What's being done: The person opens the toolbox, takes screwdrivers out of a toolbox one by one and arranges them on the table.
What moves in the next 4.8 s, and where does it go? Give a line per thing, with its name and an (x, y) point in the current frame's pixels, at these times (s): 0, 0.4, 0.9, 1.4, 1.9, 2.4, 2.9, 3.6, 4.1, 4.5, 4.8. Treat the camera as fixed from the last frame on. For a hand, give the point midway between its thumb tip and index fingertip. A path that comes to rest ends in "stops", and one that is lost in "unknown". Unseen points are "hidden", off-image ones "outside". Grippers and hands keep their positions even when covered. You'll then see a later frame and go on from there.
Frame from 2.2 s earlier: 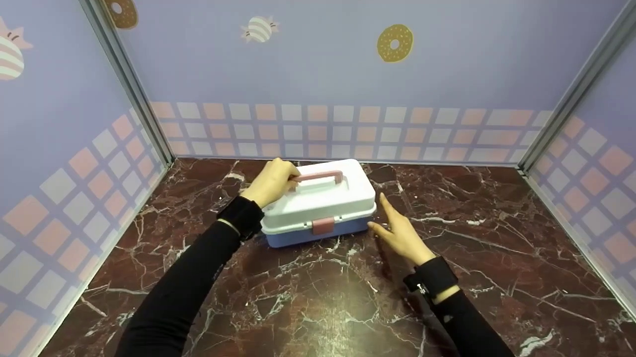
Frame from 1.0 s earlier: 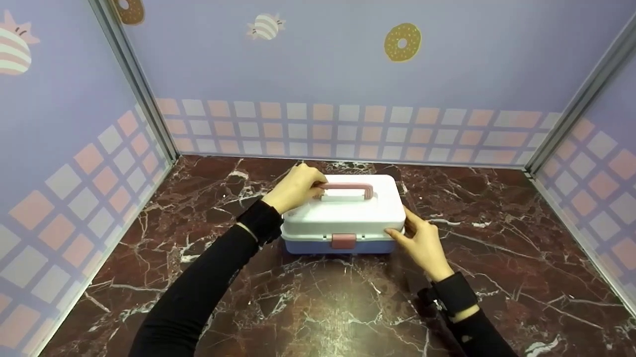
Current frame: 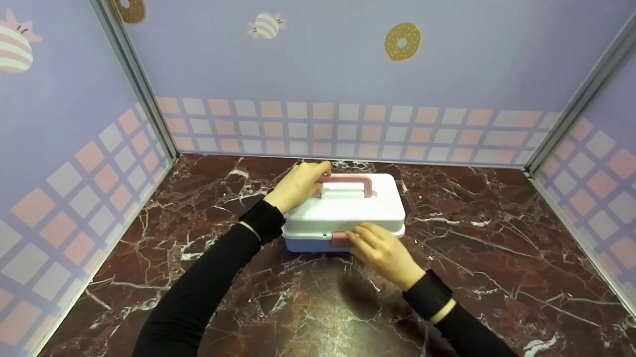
left hand: (323, 178) (322, 178) (323, 179) (323, 179) (322, 179) (322, 178) (322, 171) (313, 175) (311, 183) (307, 193) (313, 200)
right hand: (345, 236) (336, 235) (335, 236) (333, 235) (334, 239) (370, 221) (397, 213) (388, 217) (393, 212) (399, 202) (403, 200)

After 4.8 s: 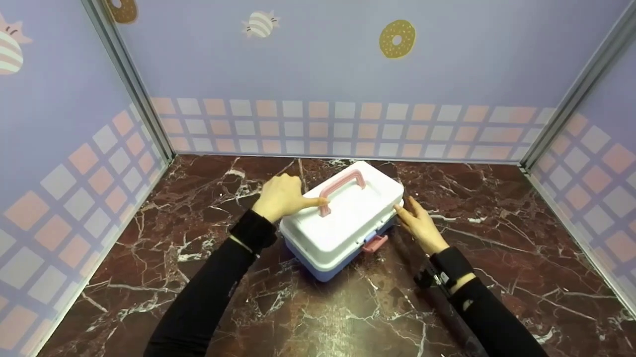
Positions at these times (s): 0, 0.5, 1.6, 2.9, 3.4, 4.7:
white and blue toolbox with pink handle: (342, 218) (343, 221) (343, 226) (337, 225) (334, 222) (328, 218)
left hand: (309, 199) (313, 206) (323, 221) (335, 185) (331, 183) (292, 172)
right hand: (400, 198) (389, 213) (374, 219) (370, 214) stops

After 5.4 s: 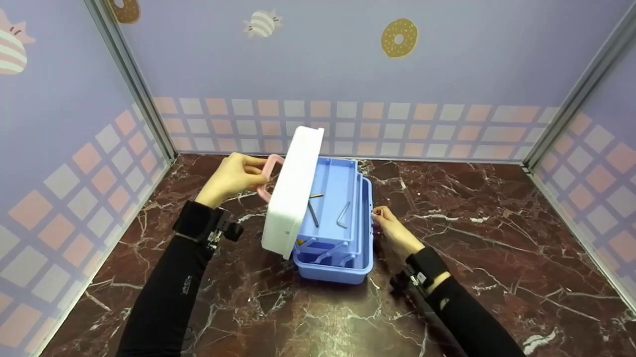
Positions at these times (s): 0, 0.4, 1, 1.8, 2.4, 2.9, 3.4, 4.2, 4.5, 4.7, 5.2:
white and blue toolbox with pink handle: (323, 216) (317, 216) (311, 217) (302, 220) stops
left hand: (265, 167) (251, 172) (241, 176) (236, 195) (237, 219) (235, 212) (222, 191) (227, 203) stops

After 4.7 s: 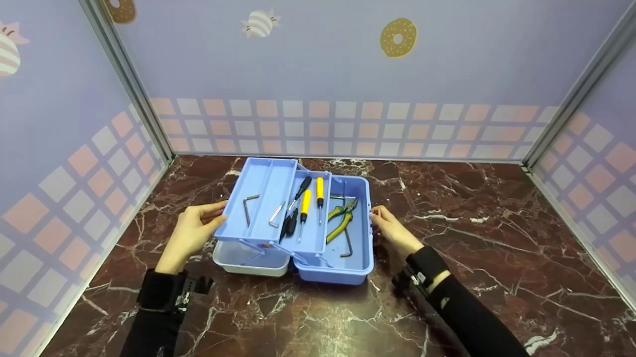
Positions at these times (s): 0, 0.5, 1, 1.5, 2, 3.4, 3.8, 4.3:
yellow-handled screwdriver: (320, 195) (320, 195) (320, 195) (320, 195) (320, 195) hidden (321, 184) (320, 177)
right hand: (365, 212) (368, 210) (369, 201) (348, 194) (326, 179) (313, 188) (310, 191) (312, 186)

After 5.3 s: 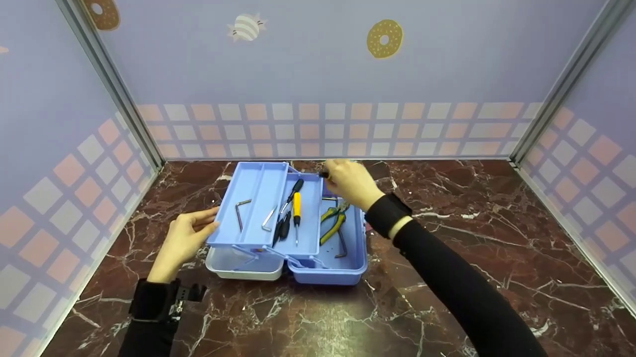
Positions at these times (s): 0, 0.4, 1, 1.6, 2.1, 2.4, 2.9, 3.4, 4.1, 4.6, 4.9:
yellow-handled screwdriver: (328, 176) (344, 167) (374, 179) (398, 198) (404, 217) (407, 223) (407, 226) (410, 226) stops
right hand: (326, 174) (340, 166) (368, 167) (393, 187) (399, 207) (402, 214) (403, 215) (404, 215) (407, 214) (405, 196) (390, 179)

